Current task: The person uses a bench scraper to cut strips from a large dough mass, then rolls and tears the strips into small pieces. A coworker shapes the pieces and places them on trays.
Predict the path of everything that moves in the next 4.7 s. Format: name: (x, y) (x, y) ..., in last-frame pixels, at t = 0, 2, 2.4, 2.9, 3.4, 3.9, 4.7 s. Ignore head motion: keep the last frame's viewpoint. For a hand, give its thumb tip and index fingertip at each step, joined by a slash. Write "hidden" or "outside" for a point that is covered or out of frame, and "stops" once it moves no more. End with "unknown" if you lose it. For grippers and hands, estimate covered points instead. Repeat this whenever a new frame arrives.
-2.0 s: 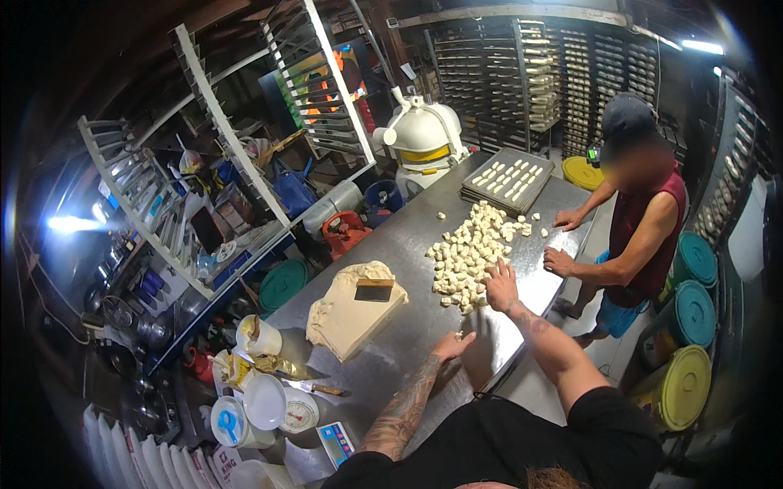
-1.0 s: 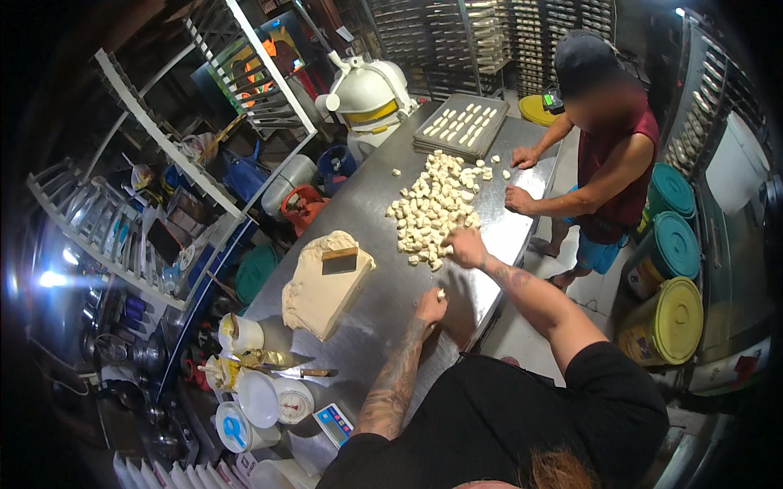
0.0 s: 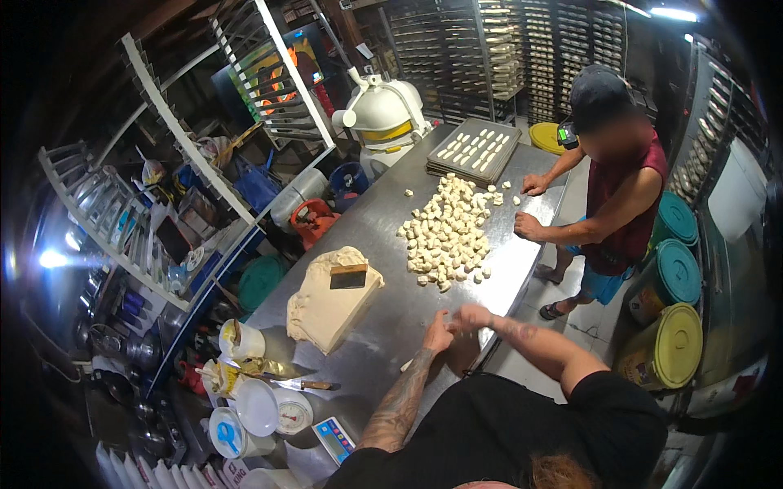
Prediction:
strip of dough: (407, 364) (421, 357) (454, 317) (424, 355) (455, 326) (461, 331) (458, 323)
left hand: (452, 328)/(447, 320) (457, 339)/(452, 335) (462, 322)/(454, 324) (458, 334)/(455, 334) (463, 330)/(459, 319) (463, 330)/(456, 332) (461, 331)/(455, 330)
right hand: (449, 317)/(454, 312) (453, 323)/(459, 327) (474, 273)/(467, 266) (454, 326)/(460, 330) (465, 302)/(465, 299) (460, 329)/(461, 332) (454, 326)/(460, 325)

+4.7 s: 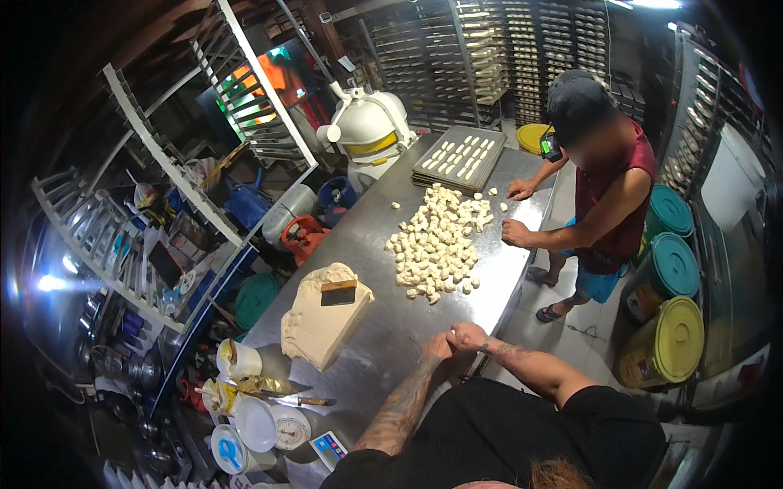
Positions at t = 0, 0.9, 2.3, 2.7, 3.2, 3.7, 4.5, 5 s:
left hand: (453, 342)/(448, 340) (455, 334)/(448, 336) (448, 333)/(444, 317) (456, 331)/(447, 333) (451, 333)/(450, 324) (450, 327)/(445, 330) (458, 332)/(453, 334) (462, 331)/(457, 321)
right hand: (445, 337)/(451, 336) (447, 336)/(454, 338) (449, 326)/(451, 320) (449, 332)/(450, 333) (446, 331)/(458, 330) (450, 347)/(445, 347) (451, 331)/(458, 334) (463, 314)/(465, 311)

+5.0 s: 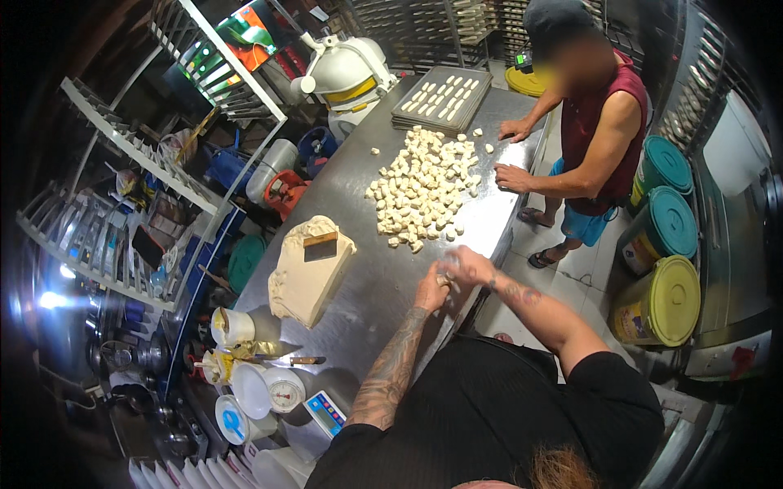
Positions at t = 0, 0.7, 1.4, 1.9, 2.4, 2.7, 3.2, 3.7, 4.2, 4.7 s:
bench scraper with wooden handle: (321, 246) (321, 246) (321, 246) (321, 249) (289, 321) (318, 271) (299, 259) stops
strip of dough: hidden hidden hidden hidden hidden (322, 296) (332, 283) (380, 315) (385, 323) (384, 324)
left hand: (447, 281)/(442, 270) (442, 284)/(437, 289) (373, 323)/(376, 322) (319, 315)/(309, 326) (325, 312)/(314, 321) (322, 316)/(314, 322) (323, 310)/(317, 319) (365, 351)/(364, 352) (391, 339)/(376, 340) (366, 323)/(349, 320)
right hand: (447, 263)/(450, 259) (471, 282)/(465, 276) (422, 201)/(418, 186) (329, 249)/(331, 231) (308, 311)/(302, 310) (340, 257)/(335, 265) (349, 228)/(353, 209) (410, 280)/(411, 273) (409, 322)/(411, 311) (390, 304)/(388, 283)

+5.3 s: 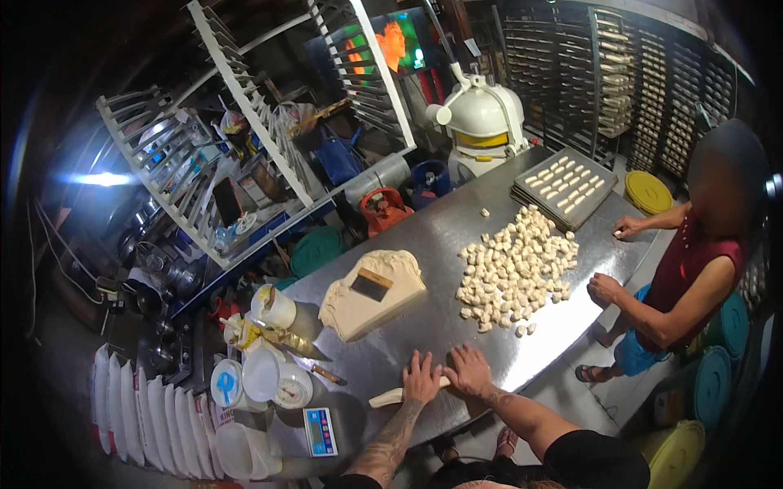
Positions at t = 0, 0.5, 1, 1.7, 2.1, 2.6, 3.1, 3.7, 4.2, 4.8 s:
strip of dough: (396, 395) (414, 413) (477, 388) (401, 417) (473, 369) (402, 416) (387, 419) (385, 419) (396, 420) (394, 420)
left hand: (438, 369)/(431, 357) (487, 391)/(486, 379) (477, 386)/(472, 386) (475, 391)/(473, 386) (482, 377)/(474, 375) (469, 393)/(468, 389) (474, 383)/(471, 376) (471, 379)/(463, 384) (461, 392)/(464, 385) (464, 389)/(463, 381)
right hand: (449, 370)/(454, 352) (486, 384)/(491, 390) (470, 398)/(473, 400) (474, 378)/(482, 382) (511, 368)/(509, 355) (469, 378)/(477, 383) (502, 363)/(502, 349) (467, 395)/(468, 391) (457, 391)/(469, 393) (475, 377)/(476, 364)

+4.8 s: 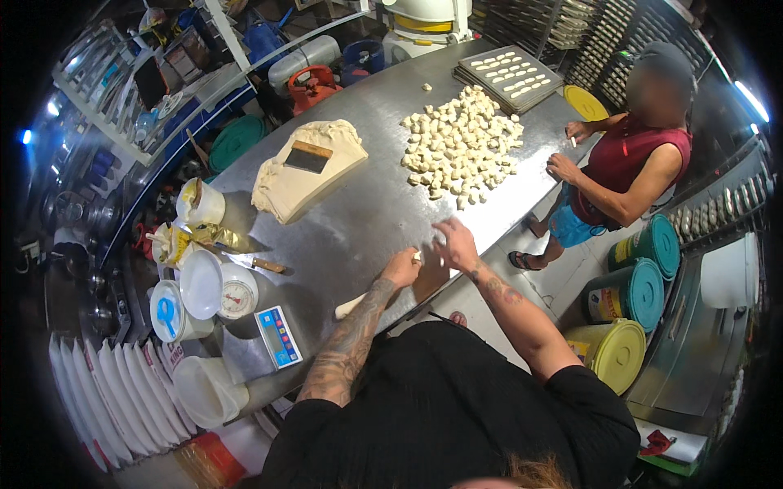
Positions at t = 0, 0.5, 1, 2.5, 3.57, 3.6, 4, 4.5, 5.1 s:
strip of dough: (351, 307) (354, 306) (352, 307) (348, 308) (352, 310) (352, 311) (383, 241) (345, 302) (384, 251)
small dough piece: hidden hidden hidden hidden hidden hidden (399, 197) (395, 173) (395, 173)
left hand: (421, 262)/(417, 254) (413, 267)/(407, 266) (410, 269)/(408, 265) (396, 263)/(393, 251) (395, 280)/(393, 270) (395, 279)/(393, 271) (390, 244)/(385, 245) (390, 264)/(384, 259) (383, 254)/(383, 241)
right hand: (434, 246)/(433, 232) (412, 265)/(416, 268) (409, 264)/(415, 266) (407, 246)/(408, 236) (390, 264)/(401, 268) (389, 264)/(400, 266) (396, 219)/(389, 207) (380, 247)/(389, 249) (387, 249)/(389, 247)

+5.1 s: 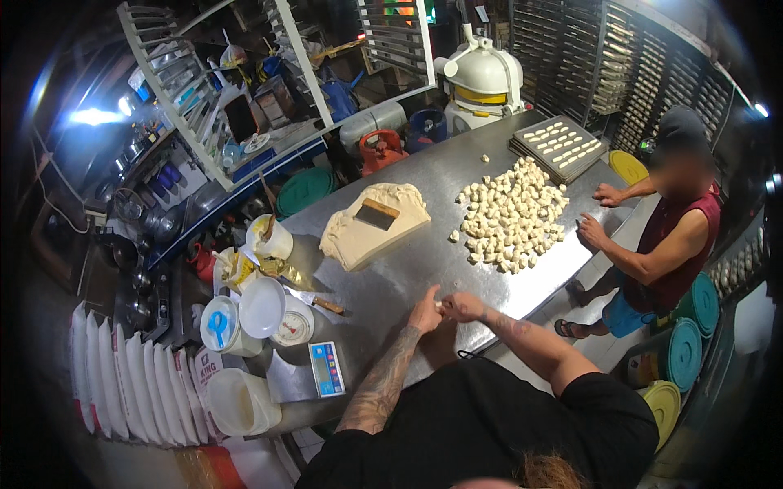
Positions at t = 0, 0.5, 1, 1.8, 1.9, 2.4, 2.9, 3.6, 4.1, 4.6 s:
strip of dough: (438, 306) (417, 326) (439, 308) (438, 313) (439, 309) (412, 341) (440, 307) (423, 342) (420, 325) (445, 303)
left hand: (437, 309)/(437, 297) (442, 296)/(435, 297) (438, 314)/(433, 308) (440, 316)/(438, 309) (441, 318)/(437, 314) (436, 308)/(432, 302) (442, 317)/(435, 319) (441, 317)/(439, 308) (436, 300)/(428, 298) (443, 317)/(441, 314)
right hand: (442, 304)/(443, 302) (434, 312)/(434, 313) (435, 307)/(442, 306) (438, 316)/(444, 316) (437, 310)/(442, 313) (442, 275)/(437, 265) (433, 309)/(441, 312) (437, 309)/(444, 309) (446, 264)/(440, 254) (438, 300)/(448, 307)

